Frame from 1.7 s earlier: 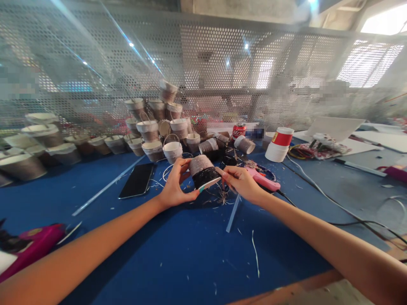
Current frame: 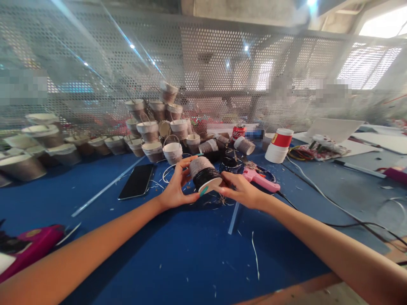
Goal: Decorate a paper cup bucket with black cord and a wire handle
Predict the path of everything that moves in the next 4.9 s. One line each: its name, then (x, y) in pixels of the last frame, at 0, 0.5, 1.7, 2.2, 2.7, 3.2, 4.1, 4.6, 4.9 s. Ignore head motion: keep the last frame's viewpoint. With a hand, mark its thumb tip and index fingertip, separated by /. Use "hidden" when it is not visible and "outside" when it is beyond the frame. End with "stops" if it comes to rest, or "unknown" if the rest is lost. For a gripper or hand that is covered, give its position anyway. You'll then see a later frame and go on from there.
paper cup wrapped in grey and black cord: (205, 175) (205, 175) (207, 182) (205, 178) (204, 176) (204, 176) (204, 176) (186, 158) (184, 157)
left hand: (201, 195)/(195, 164) (203, 192)/(201, 158) (201, 191)/(207, 167) (200, 189)/(204, 165) (201, 187)/(203, 163) (205, 189)/(205, 163) (204, 188)/(204, 164) (193, 171)/(176, 148) (191, 170)/(171, 147)
right hand: (216, 187)/(227, 190) (219, 183)/(227, 189) (223, 178)/(230, 186) (222, 175)/(231, 184) (224, 177)/(230, 185) (226, 169)/(221, 171) (225, 169)/(228, 172) (235, 169)/(232, 164) (249, 175)/(253, 165)

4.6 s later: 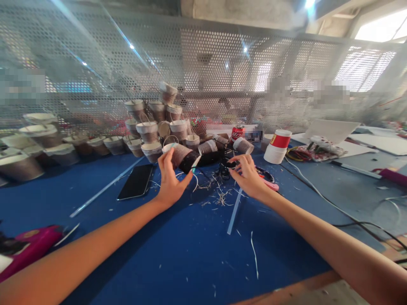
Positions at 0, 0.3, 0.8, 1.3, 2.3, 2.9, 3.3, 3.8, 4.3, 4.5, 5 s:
paper cup wrapped in grey and black cord: (186, 158) (184, 157) (192, 162) stops
pink hot glue gun: (265, 181) (254, 175) (252, 174) (244, 163) (231, 179) (234, 176) (237, 173) (237, 174) (235, 177) (236, 175) (235, 178)
left hand: (192, 171)/(176, 148) (191, 170)/(171, 147) (196, 177)/(183, 151) (197, 178)/(188, 153) stops
right hand: (234, 170)/(232, 164) (248, 175)/(252, 165) (253, 180)/(255, 170) (240, 167)/(247, 158) (224, 188)/(228, 190) (225, 185)/(224, 185) (227, 182)/(229, 184) (228, 182)/(226, 182) (226, 186)/(223, 182) (228, 183)/(226, 180) (227, 185)/(234, 187)

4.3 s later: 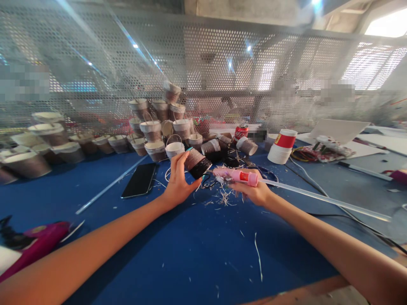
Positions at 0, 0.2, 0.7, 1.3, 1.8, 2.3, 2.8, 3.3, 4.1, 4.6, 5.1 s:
paper cup wrapped in grey and black cord: (197, 164) (197, 164) (197, 163) (197, 163) (197, 163) (196, 163) (200, 164) (202, 167) (207, 171) stops
pink hot glue gun: (239, 177) (240, 175) (239, 178) (240, 176) (242, 172) (244, 167) (264, 179) stops
black cord: (229, 164) (229, 164) (229, 164) (229, 164) (229, 164) (229, 164) (229, 164) (223, 180) (227, 172) stops
left hand: (201, 177)/(191, 152) (201, 176)/(190, 152) (200, 177)/(191, 152) (201, 177)/(190, 152) (201, 177)/(190, 152) (200, 176)/(189, 151) (204, 178)/(192, 153) (206, 182)/(196, 155) (207, 185)/(203, 158) (207, 187)/(208, 162) (206, 187)/(210, 170)
right hand: (230, 185)/(226, 182) (231, 183)/(229, 180) (231, 185)/(238, 187) (231, 183)/(237, 185) (233, 180)/(234, 179) (248, 173)/(251, 168) (237, 180)/(233, 162) (215, 192)/(221, 197) (226, 170)/(229, 184) (224, 170)/(229, 183) (225, 173)/(231, 186)

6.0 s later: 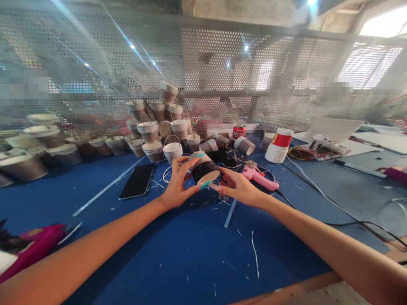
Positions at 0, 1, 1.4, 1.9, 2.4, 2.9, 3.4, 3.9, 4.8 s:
paper cup wrapped in grey and black cord: (205, 170) (205, 171) (192, 162) (199, 166) (198, 164) (196, 161) stops
pink hot glue gun: (259, 177) (259, 177) (254, 174) (253, 171) (249, 154) (238, 170) (239, 169) stops
left hand: (201, 185)/(199, 160) (203, 185)/(202, 158) (194, 175)/(185, 150) (202, 180)/(194, 152) (200, 177)/(190, 152) (199, 175)/(184, 151) stops
right hand: (216, 185)/(211, 170) (220, 184)/(214, 166) (248, 177)/(257, 166) (252, 175)/(259, 167) (244, 158)/(241, 164) (233, 179)/(231, 184) (235, 177)/(230, 179) stops

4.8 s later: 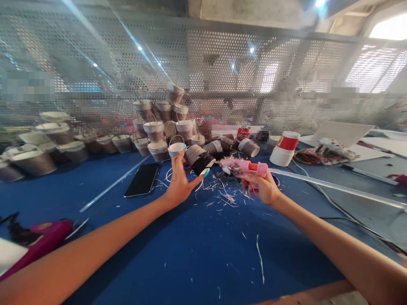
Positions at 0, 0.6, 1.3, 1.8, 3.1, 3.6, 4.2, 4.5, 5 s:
paper cup wrapped in grey and black cord: (200, 161) (200, 161) (200, 160) (203, 162) (210, 170) stops
pink hot glue gun: (247, 169) (248, 170) (246, 166) (270, 180) stops
left hand: (204, 175)/(187, 151) (203, 175)/(188, 151) (204, 175)/(187, 151) (206, 177)/(192, 151) (209, 186)/(204, 158) (209, 189)/(204, 161) (208, 188)/(203, 162) stops
right hand: (242, 176)/(237, 178) (240, 176)/(239, 182) (242, 171)/(246, 177) (239, 177)/(237, 174) (231, 168)/(235, 180) (230, 168)/(235, 181) (228, 171)/(233, 183) stops

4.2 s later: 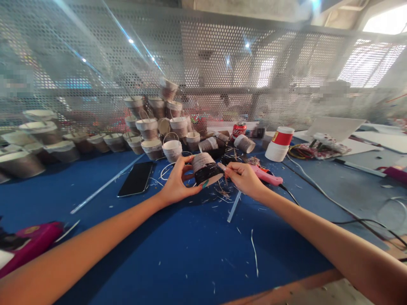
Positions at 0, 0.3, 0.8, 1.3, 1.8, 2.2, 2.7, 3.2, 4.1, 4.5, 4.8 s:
paper cup wrapped in grey and black cord: (206, 169) (206, 169) (205, 169) (200, 164) (197, 163) (190, 161) (189, 163) (195, 164) stops
pink hot glue gun: (264, 175) (264, 175) (264, 175) (264, 175) (264, 175) (264, 175) (255, 171) (254, 145) (240, 162) stops
left hand: (203, 186)/(197, 160) (203, 185)/(196, 161) (202, 185)/(195, 160) (202, 184)/(188, 157) (196, 174)/(189, 154) (193, 168)/(178, 147) (195, 175)/(182, 153) (196, 178)/(189, 156) stops
right hand: (222, 168)/(227, 180) (221, 169)/(226, 180) (221, 168)/(227, 181) (227, 164)/(223, 182) (229, 160)/(223, 171) (241, 167)/(244, 159) (254, 176)/(260, 166) (248, 150)/(245, 155) (238, 170)/(235, 174) (238, 169)/(237, 174) (237, 170)/(240, 175)

